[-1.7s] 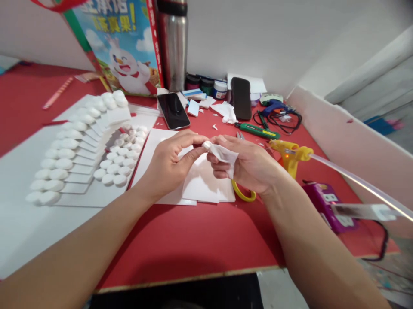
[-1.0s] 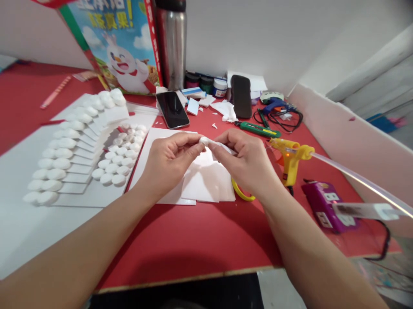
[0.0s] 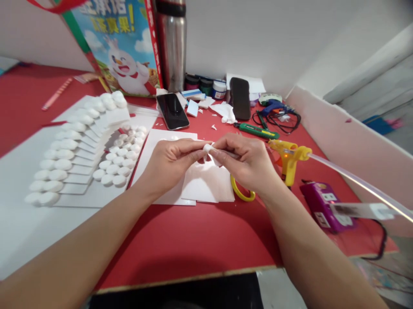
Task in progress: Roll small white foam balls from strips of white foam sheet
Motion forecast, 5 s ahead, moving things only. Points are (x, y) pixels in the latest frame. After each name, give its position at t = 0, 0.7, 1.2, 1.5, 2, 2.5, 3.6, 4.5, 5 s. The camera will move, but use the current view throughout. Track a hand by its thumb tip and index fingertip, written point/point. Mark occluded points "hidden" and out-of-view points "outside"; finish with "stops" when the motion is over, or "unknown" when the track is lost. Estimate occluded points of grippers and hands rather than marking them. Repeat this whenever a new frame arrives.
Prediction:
left hand: (211, 152)/(215, 150) (208, 149)/(210, 144) (203, 144)/(209, 142) (204, 147)/(209, 143) (205, 150)/(212, 142) (209, 151)/(214, 152) (205, 143)/(202, 151) (207, 150)/(213, 143) (210, 149)/(212, 149)
right hand: (208, 150)/(211, 160) (207, 147)/(212, 157) (212, 139)/(203, 149) (203, 144)/(208, 151) (204, 147)/(208, 159) (207, 150)/(212, 159) (215, 132)/(214, 147) (211, 148)/(208, 161) (214, 155)/(208, 163)

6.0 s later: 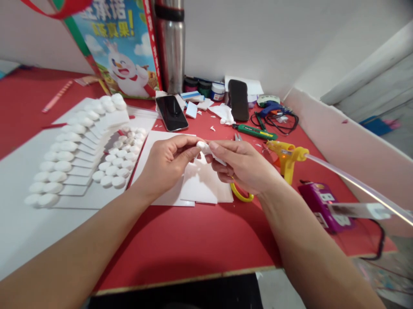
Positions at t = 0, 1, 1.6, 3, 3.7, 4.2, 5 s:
left hand: (206, 148)/(210, 145) (206, 150)/(210, 143) (201, 147)/(211, 141) (209, 155)/(218, 144) (204, 143)/(203, 144) (204, 148)/(201, 154) (210, 149)/(207, 149)
right hand: (207, 143)/(208, 159) (205, 150)/(208, 156) (201, 147)/(208, 157) (208, 150)/(208, 155) (201, 150)/(212, 149) (199, 152)/(210, 153) (211, 150)/(214, 158)

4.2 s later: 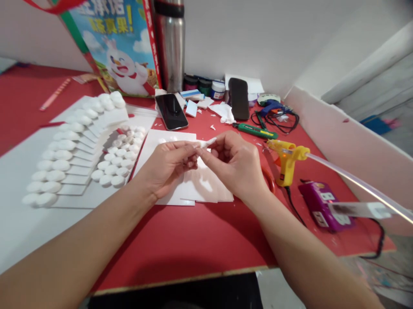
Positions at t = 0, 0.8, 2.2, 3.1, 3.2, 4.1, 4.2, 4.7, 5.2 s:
white foam strip rolled into a ball: (203, 145) (205, 148) (201, 149) (196, 150) (195, 150) (201, 147) stops
left hand: (204, 146)/(201, 153) (210, 148)/(208, 148) (210, 151)/(207, 147) (203, 156)/(202, 150) (204, 156)/(202, 150) (205, 152)/(203, 150) (206, 150)/(204, 149) (209, 150)/(203, 149) (205, 142)/(202, 145)
right hand: (199, 150)/(210, 152) (211, 148)/(215, 157) (213, 156)/(206, 161) (207, 156)/(202, 159) (207, 157)/(203, 161) (210, 150)/(200, 156) (211, 149)/(201, 152) (215, 154)/(205, 157) (209, 154)/(203, 159)

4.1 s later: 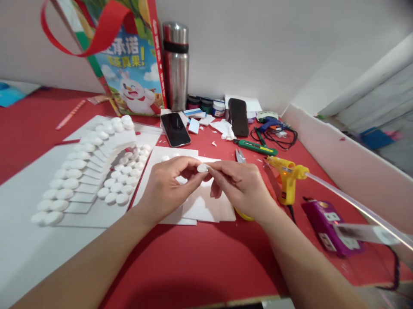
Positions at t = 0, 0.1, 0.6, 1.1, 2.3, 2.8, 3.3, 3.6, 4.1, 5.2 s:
white foam strip rolled into a ball: (203, 168) (202, 167) (202, 169) (203, 168) (201, 167) (201, 167) (214, 178) (206, 166) (179, 149) (195, 159)
yellow hot glue gun: (288, 173) (288, 173) (288, 173) (288, 173) (288, 173) (288, 173) (289, 175) (318, 165) (264, 141) (245, 173)
left hand: (206, 173)/(204, 170) (207, 172)/(205, 170) (210, 171)/(205, 169) (206, 165)/(203, 166) (202, 164)/(202, 164) (202, 163)/(203, 164) (217, 182)/(212, 179) (208, 169)/(203, 167) (174, 148)/(184, 150) (202, 162)/(197, 156)
right hand: (211, 171)/(202, 176) (212, 170)/(203, 173) (216, 175)/(206, 177) (210, 175)/(205, 179) (216, 177)/(214, 179) (251, 200)/(273, 222) (276, 184)/(285, 192) (292, 175)/(294, 174) (246, 154)/(243, 150) (230, 181)/(230, 191)

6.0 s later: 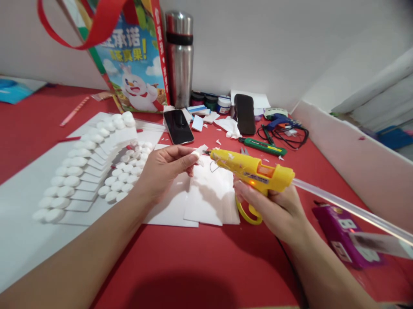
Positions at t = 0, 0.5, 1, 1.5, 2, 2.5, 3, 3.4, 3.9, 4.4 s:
white foam strip rolled into a ball: (199, 154) (201, 156) (200, 154) (200, 154) (200, 156) (205, 158) (209, 165) (210, 167) (212, 167) (214, 172)
yellow hot glue gun: (257, 173) (254, 171) (255, 171) (255, 169) (254, 171) (286, 160) (291, 169) (294, 173) stops
left hand: (200, 156)/(197, 155) (203, 160)/(200, 156) (202, 158)/(199, 157) (203, 158)/(200, 157) (203, 160)/(201, 159) (206, 163)/(203, 163) (214, 170)/(209, 168) (214, 173)/(210, 169) (213, 173)/(212, 169) (217, 176)/(215, 174)
right hand: (237, 185)/(239, 198) (235, 183)/(240, 196) (236, 184)/(242, 197) (237, 181)/(245, 196) (237, 181)/(243, 195) (269, 165)/(269, 181) (275, 171)/(280, 182) (288, 214)/(292, 199) (224, 170)/(215, 169) (224, 172)/(217, 179)

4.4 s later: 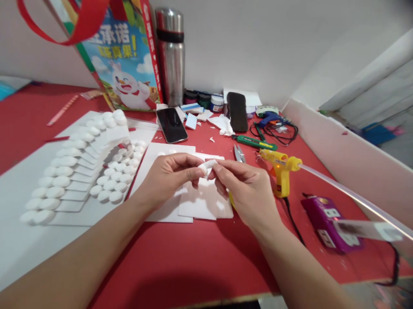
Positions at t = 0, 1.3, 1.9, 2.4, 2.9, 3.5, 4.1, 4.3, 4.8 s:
left hand: (209, 171)/(207, 169) (211, 174)/(209, 170) (209, 177)/(206, 172) (209, 174)/(203, 172) (206, 177)/(199, 174) (204, 173)/(194, 174) (206, 168)/(196, 170) (206, 175)/(199, 169) (209, 177)/(205, 171)
right hand: (216, 167)/(209, 175) (215, 171)/(205, 174) (213, 174)/(203, 171) (214, 174)/(200, 169) (214, 180)/(202, 167) (208, 183)/(201, 161) (217, 170)/(213, 173) (214, 162)/(220, 178) (206, 168)/(207, 179)

